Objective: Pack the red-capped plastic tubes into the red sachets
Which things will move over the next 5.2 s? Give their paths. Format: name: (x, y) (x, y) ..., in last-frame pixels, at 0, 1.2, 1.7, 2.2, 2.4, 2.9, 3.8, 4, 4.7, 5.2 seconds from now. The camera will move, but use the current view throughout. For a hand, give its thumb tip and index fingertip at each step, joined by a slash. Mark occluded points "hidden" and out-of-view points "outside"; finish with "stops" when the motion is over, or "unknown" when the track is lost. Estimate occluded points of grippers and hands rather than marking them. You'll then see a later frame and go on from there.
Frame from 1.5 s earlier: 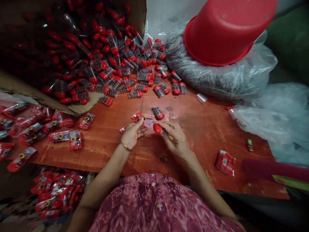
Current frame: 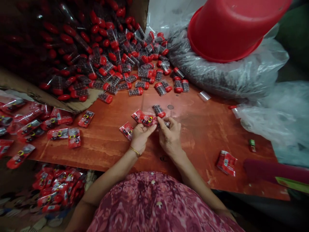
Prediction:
red printed sachet: (149, 120) (145, 120) (119, 120) (80, 125) stops
red-capped plastic tube: (159, 111) (159, 111) (159, 111) (159, 111) (159, 111) (159, 111) (162, 115) (163, 118) (162, 134) (162, 135)
red printed sachet: hidden hidden hidden (141, 117) (139, 115) (141, 117) (143, 117) (140, 117) (150, 123) (149, 122)
left hand: (158, 124)/(154, 122) (143, 117)/(148, 120) (116, 117)/(121, 119) (144, 121)/(142, 116) (141, 118)/(141, 115) (139, 116)/(141, 113) (142, 119)/(141, 121) (142, 118)/(139, 122) (150, 124)/(148, 130) (149, 121)/(149, 126)
right hand: (161, 128)/(156, 116) (148, 120)/(148, 118) (131, 121)/(133, 120) (153, 117)/(153, 113) (155, 118)/(153, 115) (146, 115)/(144, 117) (167, 112)/(159, 110) (163, 120)/(161, 119) (162, 137)/(162, 141) (163, 138)/(166, 143)

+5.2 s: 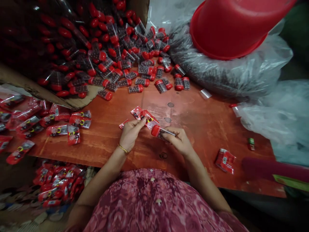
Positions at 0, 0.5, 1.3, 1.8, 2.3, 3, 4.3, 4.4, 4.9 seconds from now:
red-capped plastic tube: (162, 133) (162, 136) (160, 136) (162, 133) (159, 131) (151, 127) (148, 124) (148, 123) hidden
red printed sachet: (149, 119) (149, 121) (151, 123) (152, 124) (150, 119) (140, 120) (138, 112) (140, 116) (124, 117)
right hand: (163, 136)/(166, 141) (163, 138)/(165, 143) (162, 138)/(163, 143) (162, 136)/(164, 141) (159, 132)/(157, 136) (148, 130)/(148, 133) (149, 128)/(149, 133) (149, 127)/(148, 132) (129, 125)/(137, 130)

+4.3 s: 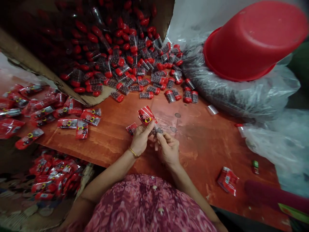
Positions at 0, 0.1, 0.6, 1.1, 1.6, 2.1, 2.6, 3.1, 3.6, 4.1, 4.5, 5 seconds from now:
red printed sachet: (147, 117) (148, 121) (133, 119) (76, 120) (75, 137) stops
red-capped plastic tube: (117, 97) (117, 97) (117, 97) (137, 105) (158, 113) (161, 117) (164, 122) (164, 122) (164, 122) (162, 121) (169, 132) (171, 137)
red printed sachet: hidden hidden hidden (146, 121) (146, 121) (146, 121) (145, 126) (147, 126) (152, 130) (147, 129) (149, 128) (151, 127)
red-capped plastic tube: (146, 95) (146, 95) (146, 95) (146, 95) (178, 116) (183, 128) stops
left hand: (155, 121)/(157, 130) (156, 123)/(157, 135) (142, 120)/(146, 120) (61, 120)/(77, 113) (145, 122)/(144, 117) (143, 123)/(143, 122) (144, 123)/(146, 125) (143, 122)/(144, 121) (148, 130)/(149, 133) (145, 125)/(141, 125) (151, 127)/(146, 128) (155, 127)/(151, 130)
right hand: (157, 134)/(155, 139) (157, 133)/(155, 138) (139, 128)/(144, 134) (115, 98)/(114, 89) (153, 118)/(153, 108) (156, 124)/(154, 121) (153, 126)/(151, 124) (152, 125)/(150, 125) (154, 128)/(152, 137) (159, 122)/(160, 117) (169, 138)/(174, 130) (170, 141)/(167, 136)

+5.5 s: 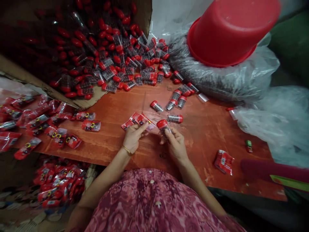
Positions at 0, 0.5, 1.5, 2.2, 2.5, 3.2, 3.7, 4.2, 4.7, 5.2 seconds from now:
red-capped plastic tube: (164, 127) (163, 135) (159, 134) (150, 129) hidden hidden hidden hidden hidden hidden
red printed sachet: (148, 123) (148, 125) (146, 124) (142, 123) (138, 125) (73, 128) stops
red printed sachet: hidden hidden hidden hidden hidden (139, 119) (144, 116) (147, 108) (140, 116) (138, 116)
left hand: (150, 122)/(147, 126) (151, 122)/(150, 128) (154, 128)/(153, 128) (150, 123)/(151, 127) (145, 126)/(145, 129) (141, 121)/(139, 118) (139, 120)/(141, 117) (138, 120)/(137, 119) (142, 116)/(141, 118) (136, 113)/(136, 118)
right hand: (165, 130)/(162, 130) (161, 137)/(159, 138) (158, 135)/(156, 137) (154, 133)/(150, 133) (141, 132)/(148, 135) (155, 117)/(156, 113) (141, 116)/(142, 118) (149, 111)/(146, 112) (142, 117)/(141, 123) (159, 116)/(158, 112)

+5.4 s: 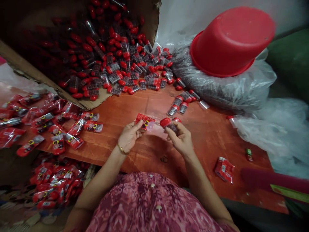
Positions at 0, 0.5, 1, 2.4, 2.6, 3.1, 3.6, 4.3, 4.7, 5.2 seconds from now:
red-capped plastic tube: (169, 125) (167, 140) (164, 137) (159, 129) (160, 129) hidden hidden hidden hidden hidden
red printed sachet: (145, 122) (148, 126) (150, 126) (146, 121) (147, 122) (144, 124) (81, 122) stops
red printed sachet: hidden hidden hidden hidden hidden hidden (142, 121) (151, 123) (148, 120) (159, 119)
left hand: (145, 120)/(144, 122) (148, 122)/(149, 126) (154, 127)/(154, 124) (156, 124)/(153, 127) (158, 128)/(155, 129) (151, 128)/(150, 134) (102, 114)/(114, 117) (147, 124)/(149, 119) (149, 122)/(146, 124) (144, 120)/(140, 110)
right hand: (166, 128)/(164, 125) (162, 142)/(160, 139) (159, 140)/(157, 138) (157, 133)/(157, 130) (157, 132)/(155, 130) (149, 131)/(150, 133) (167, 122)/(169, 120) (150, 121)/(149, 124) (153, 122)/(150, 130) (164, 116)/(164, 127)

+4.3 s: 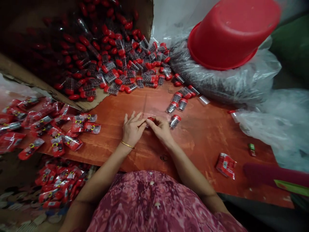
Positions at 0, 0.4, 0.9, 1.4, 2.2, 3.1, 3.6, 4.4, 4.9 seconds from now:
red-capped plastic tube: (175, 121) (175, 121) (175, 121) (175, 121) (172, 138) (160, 129) (155, 128) (156, 129) (158, 126)
red printed sachet: (149, 121) (146, 119) (158, 117) (153, 120) (155, 125) (151, 119) (148, 112) (148, 115) (150, 117)
left hand: (146, 122)/(147, 118) (147, 121)/(144, 123) (142, 118)/(138, 109) (155, 121)/(152, 125) (153, 121)/(153, 124) (159, 125)/(157, 124) (152, 117)/(153, 121) (151, 116)/(151, 122) (152, 118)/(155, 123)
right hand: (148, 120)/(147, 123) (151, 120)/(149, 128) (162, 114)/(163, 125) (163, 119)/(157, 127) (173, 141)/(172, 143) (159, 128)/(158, 134) (158, 129)/(157, 134) (159, 137)/(155, 124) (158, 128)/(156, 124)

